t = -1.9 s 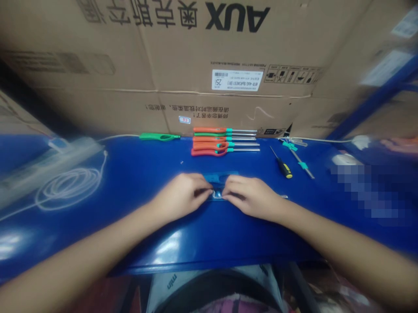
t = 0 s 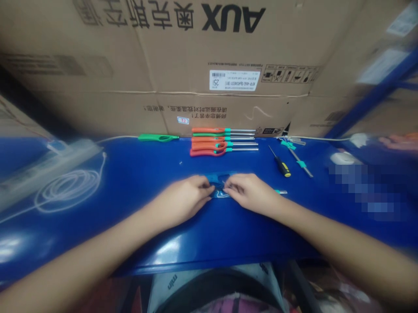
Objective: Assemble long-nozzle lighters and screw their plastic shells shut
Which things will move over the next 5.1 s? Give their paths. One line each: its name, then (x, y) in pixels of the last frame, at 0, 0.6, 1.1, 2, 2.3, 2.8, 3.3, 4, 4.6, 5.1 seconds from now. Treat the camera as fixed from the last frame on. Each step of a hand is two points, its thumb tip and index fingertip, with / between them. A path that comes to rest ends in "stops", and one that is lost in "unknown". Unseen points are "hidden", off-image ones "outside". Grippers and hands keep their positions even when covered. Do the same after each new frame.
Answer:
left hand: (209, 197)/(214, 192) (208, 197)/(214, 187) (210, 197)/(220, 188) (221, 204)/(225, 200) (219, 202)/(225, 201) (214, 204)/(225, 201) (216, 200)/(223, 198) (214, 199)/(221, 197) (215, 198)/(220, 196) (214, 193)/(222, 185)
right hand: (226, 190)/(226, 194) (225, 189)/(226, 194) (235, 197)/(233, 197) (232, 201)/(228, 199) (227, 200)/(226, 200) (230, 197)/(227, 199) (231, 198)/(227, 201) (231, 197)/(225, 200) (231, 196)/(225, 199) (232, 187)/(225, 186)

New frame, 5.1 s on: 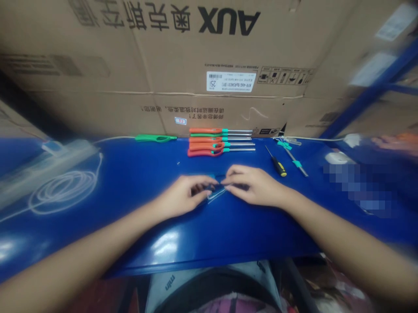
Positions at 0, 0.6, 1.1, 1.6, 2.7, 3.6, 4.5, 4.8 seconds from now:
blue lighter shell half with metal nozzle: (217, 191) (222, 198) (223, 197) (218, 204) (225, 203) (225, 195) stops
teal plastic trigger: hidden hidden hidden hidden (249, 167) (242, 166) (221, 191) (220, 192)
left hand: (211, 193)/(219, 185) (215, 196)/(217, 187) (212, 192)/(216, 188) (208, 207)/(204, 203) (212, 202)/(208, 203) (210, 195)/(216, 192) stops
right hand: (229, 187)/(223, 186) (271, 143)/(268, 141) unknown

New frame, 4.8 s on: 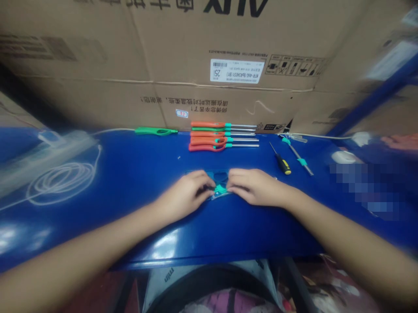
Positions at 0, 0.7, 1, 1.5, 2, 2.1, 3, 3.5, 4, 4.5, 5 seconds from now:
clear lighter gas tank: (298, 138) (298, 138) (298, 138) (298, 138) (298, 138) (298, 138) (298, 138) (301, 140) (302, 142) (218, 185) (214, 189)
left hand: (212, 192)/(215, 190) (212, 193)/(214, 190) (212, 193)/(214, 189) (213, 195)/(221, 190) (218, 204)/(226, 194) (218, 205)/(227, 196) (214, 197)/(225, 191) (213, 199)/(224, 192) (207, 198)/(214, 190) (221, 199)/(225, 180) (217, 197)/(217, 195)
right hand: (229, 190)/(230, 193) (229, 191)/(231, 194) (229, 193)/(230, 195) (228, 197)/(223, 194) (231, 189)/(230, 188) (231, 188)/(230, 187) (246, 162)/(242, 161) (295, 141)/(292, 137) (295, 144)/(300, 145) (216, 193)/(221, 186) (220, 193)/(217, 183)

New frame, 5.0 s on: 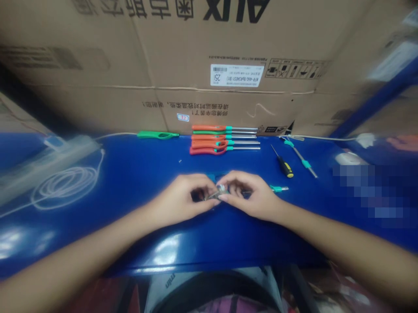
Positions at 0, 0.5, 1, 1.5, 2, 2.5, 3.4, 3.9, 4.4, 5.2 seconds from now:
blue lighter shell half with metal nozzle: (230, 191) (230, 191) (223, 194) stops
clear lighter gas tank: (215, 193) (217, 188) (208, 182) (211, 188) (212, 190) (213, 195) stops
left hand: (218, 201)/(218, 199) (218, 197)/(225, 190) (211, 187)/(208, 189) (217, 187)/(219, 187) (218, 189)/(218, 189) (220, 194)/(220, 197) (219, 195)/(220, 199) stops
right hand: (221, 197)/(218, 187) (228, 188)/(222, 171) (225, 200)/(222, 200) (222, 193)/(225, 191) (221, 195)/(224, 193) (220, 200)/(224, 200) stops

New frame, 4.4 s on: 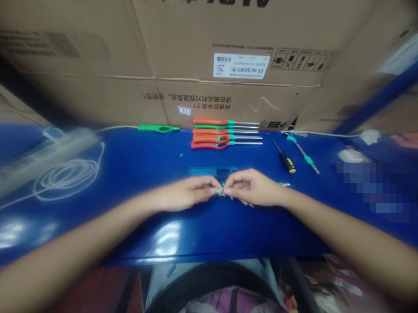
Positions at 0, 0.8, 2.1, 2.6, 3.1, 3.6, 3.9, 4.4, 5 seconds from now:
left hand: (221, 190)/(221, 194) (221, 190)/(219, 195) (221, 188)/(217, 194) (221, 188)/(216, 194) (221, 187)/(215, 193) stops
right hand: (223, 194)/(227, 195) (222, 193)/(226, 195) (220, 190)/(226, 191) (221, 188)/(227, 191) (220, 188)/(225, 191) (219, 186)/(228, 195) (219, 187)/(225, 190) (220, 188)/(227, 188) (220, 185)/(226, 187)

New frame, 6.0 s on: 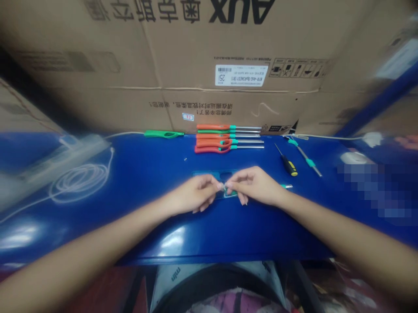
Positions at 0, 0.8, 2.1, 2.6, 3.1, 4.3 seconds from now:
left hand: (226, 185)/(219, 193) (218, 197)/(215, 192) (210, 197)/(212, 195) (216, 196)/(218, 195) stops
right hand: (224, 186)/(228, 192) (235, 183)/(229, 182) (239, 193)/(232, 190) (236, 195)/(237, 193) (241, 194)/(241, 195) (238, 191)/(237, 192)

